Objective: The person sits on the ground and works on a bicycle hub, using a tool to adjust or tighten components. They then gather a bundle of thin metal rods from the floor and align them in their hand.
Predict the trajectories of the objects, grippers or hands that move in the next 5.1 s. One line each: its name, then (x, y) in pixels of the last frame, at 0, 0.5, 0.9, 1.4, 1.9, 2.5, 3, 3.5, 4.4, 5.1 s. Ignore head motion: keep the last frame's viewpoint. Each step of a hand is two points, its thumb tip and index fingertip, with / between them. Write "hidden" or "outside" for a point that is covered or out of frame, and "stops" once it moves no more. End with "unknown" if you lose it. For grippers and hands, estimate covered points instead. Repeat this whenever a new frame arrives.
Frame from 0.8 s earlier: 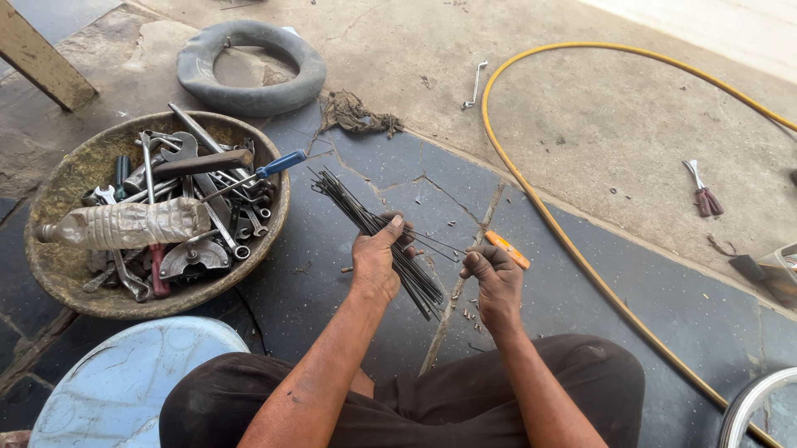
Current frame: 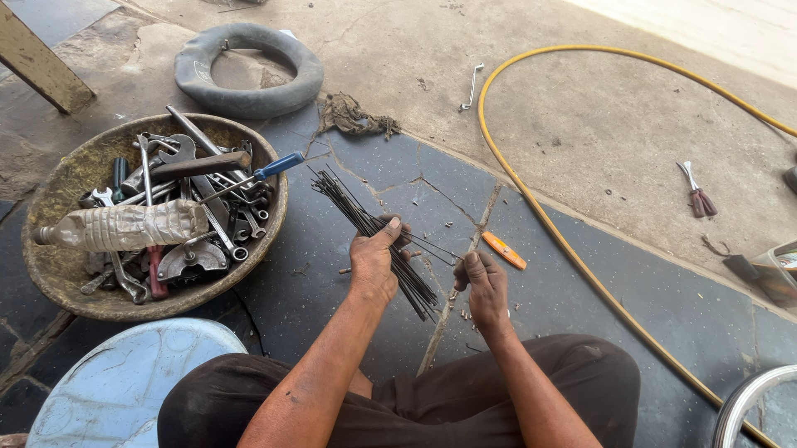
bundle of thin black metal spokes: (377, 243) (378, 243) (378, 243) (380, 243) (383, 245) (409, 251) (407, 244) (406, 230) (410, 256) (409, 255)
left hand: (395, 223)/(394, 223) (397, 222)/(396, 223) (399, 223)/(396, 224) (401, 222)/(399, 224) (404, 225)/(403, 225) (435, 239)/(439, 233) (434, 256)/(437, 259) (430, 235)/(433, 241) (428, 275)/(427, 281) (424, 276)/(423, 280)
right hand: (470, 257)/(460, 265) (469, 260)/(461, 267) (472, 258)/(461, 268) (472, 258)/(460, 274) (472, 262)/(460, 260) (424, 307)/(423, 315) (504, 254)/(501, 257) (458, 270)/(460, 246) (506, 253)/(506, 246) (509, 250)/(505, 247)

